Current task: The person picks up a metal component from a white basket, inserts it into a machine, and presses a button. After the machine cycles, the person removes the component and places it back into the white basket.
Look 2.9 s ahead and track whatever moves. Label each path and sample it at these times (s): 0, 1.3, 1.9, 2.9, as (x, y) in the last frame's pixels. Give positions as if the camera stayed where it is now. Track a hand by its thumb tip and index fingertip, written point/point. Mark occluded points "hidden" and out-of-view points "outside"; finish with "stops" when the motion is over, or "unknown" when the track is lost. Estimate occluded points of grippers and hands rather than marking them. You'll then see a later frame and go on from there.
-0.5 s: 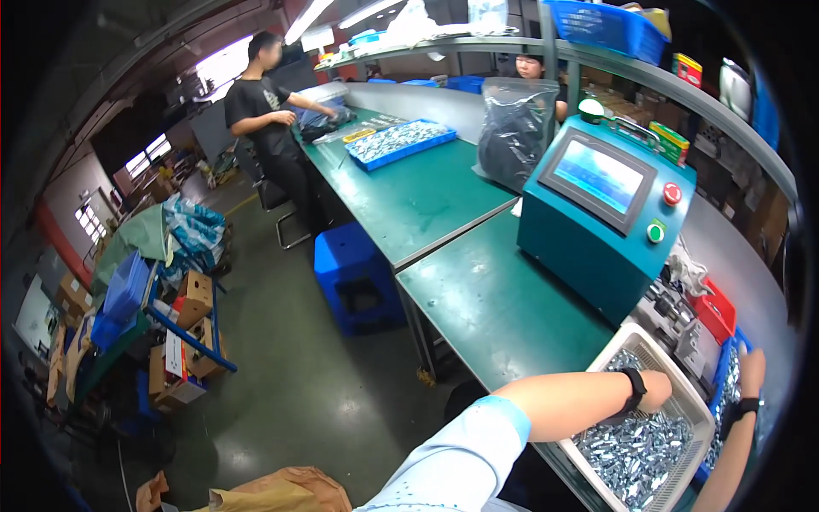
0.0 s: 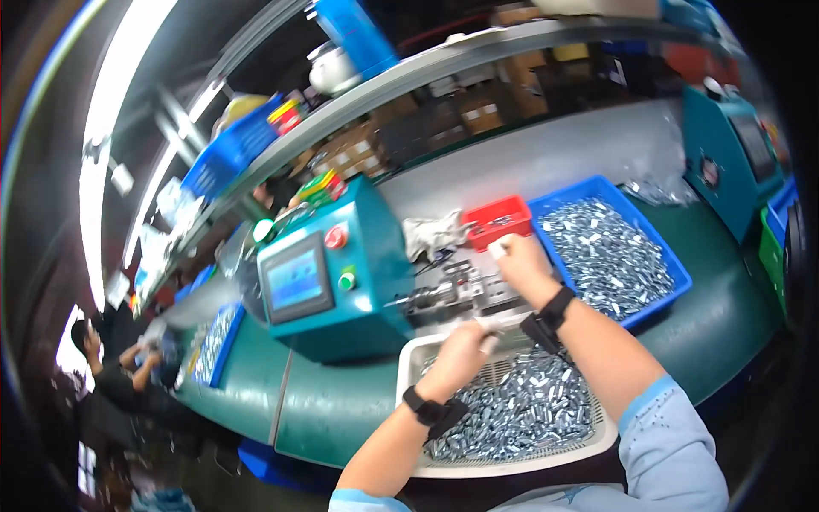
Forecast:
small silver metal component: (494, 333) (472, 283) hidden hidden
left hand: (491, 337)/(496, 326) (479, 362)/(477, 349) (494, 375)/(492, 366) (510, 360)/(505, 352)
right hand: (489, 250)/(494, 255) (485, 282)/(489, 288) (476, 306)/(478, 308) (480, 286)/(498, 285)

